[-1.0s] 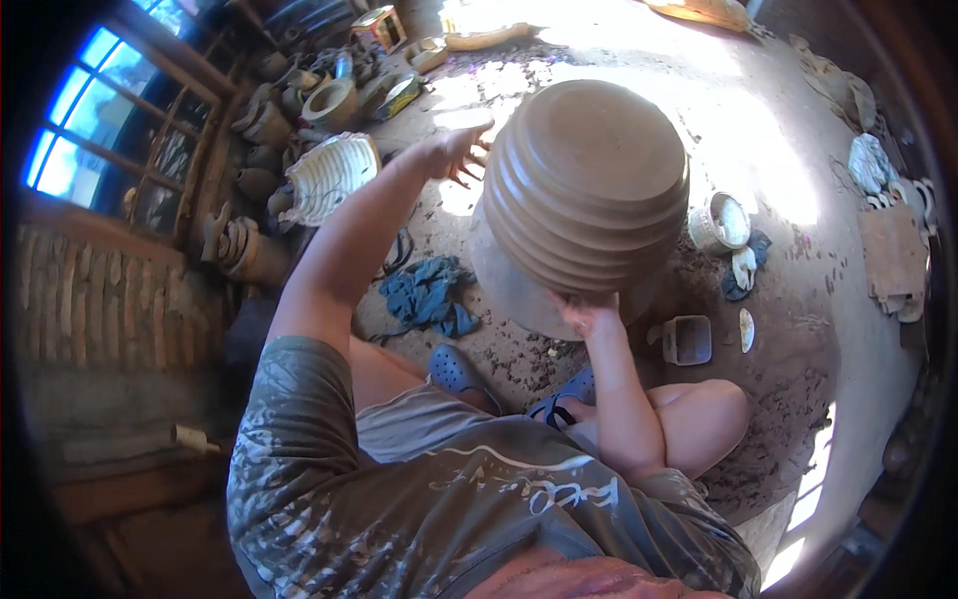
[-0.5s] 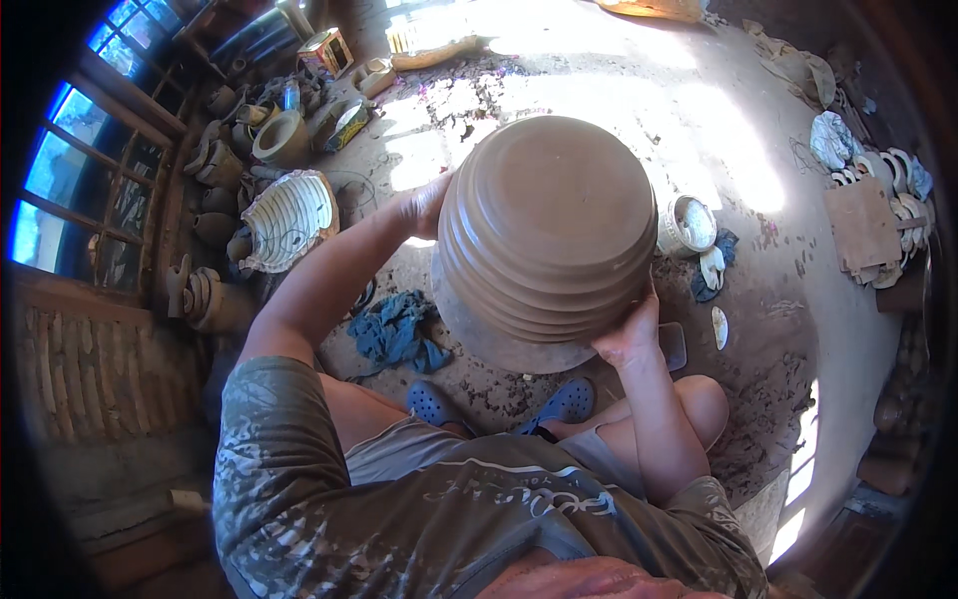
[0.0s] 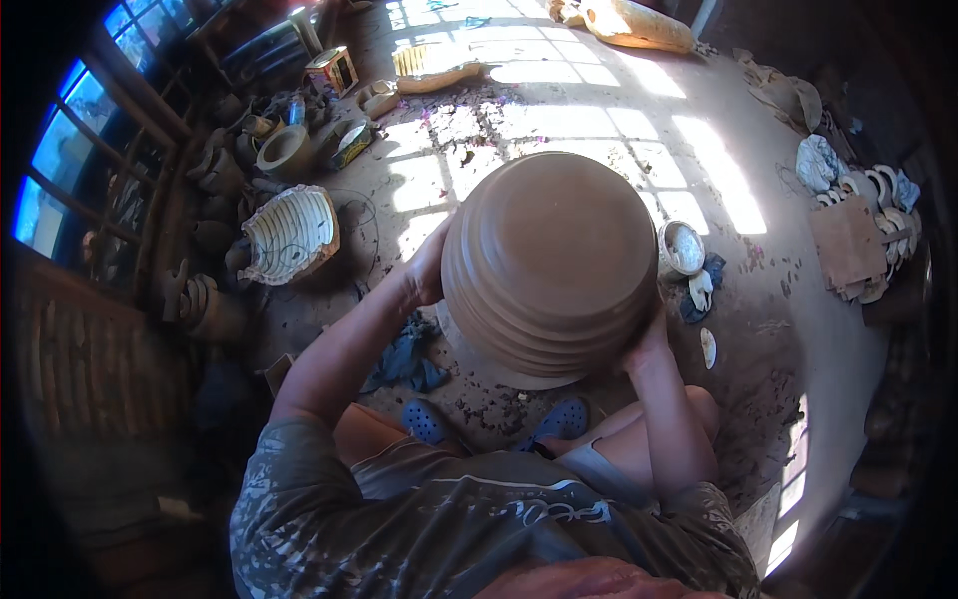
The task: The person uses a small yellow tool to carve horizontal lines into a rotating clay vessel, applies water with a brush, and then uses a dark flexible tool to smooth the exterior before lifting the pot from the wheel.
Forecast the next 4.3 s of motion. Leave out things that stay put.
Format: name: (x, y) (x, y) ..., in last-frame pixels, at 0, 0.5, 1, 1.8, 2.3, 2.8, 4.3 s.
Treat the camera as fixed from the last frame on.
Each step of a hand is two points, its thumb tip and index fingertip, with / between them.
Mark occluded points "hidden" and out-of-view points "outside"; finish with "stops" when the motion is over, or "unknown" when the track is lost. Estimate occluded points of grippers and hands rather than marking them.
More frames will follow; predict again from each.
ribbed clay pot: (549, 264) (579, 210) (591, 97) (629, 152) (625, 174) (588, 250) (527, 259)
left hand: (465, 210)/(504, 227) (420, 237)/(476, 202) (363, 204)/(418, 124) (189, 230)/(243, 123) (381, 158)/(471, 119) (446, 249)/(487, 237) (487, 257)/(502, 219)
right hand: (649, 268)/(610, 255) (684, 96)/(631, 111) (874, 156)/(770, 59) (685, 161)/(646, 152) (662, 204)/(634, 197) (639, 301)/(619, 296) (731, 334)/(729, 332)

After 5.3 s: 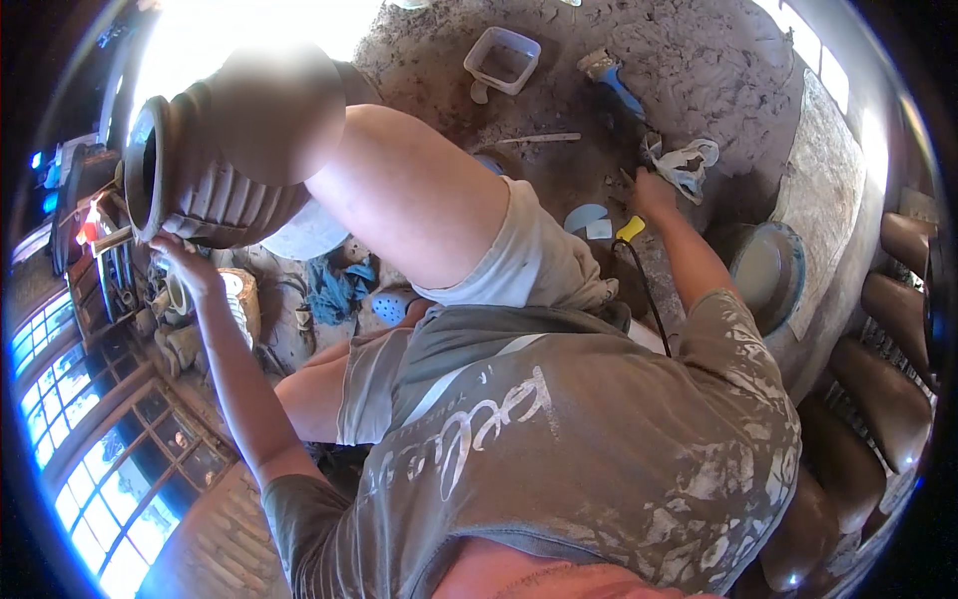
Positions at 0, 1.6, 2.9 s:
ribbed clay pot: (217, 168) (272, 167) (309, 47)
round gray pottery wheel: (307, 229) (395, 180) (352, 152)
left hand: (148, 240)/(159, 213) (317, 241)/(302, 230) (269, 198)/(275, 193)
right hand: (636, 189)/(638, 180) (519, 52)/(521, 52) (175, 99)/(193, 84)

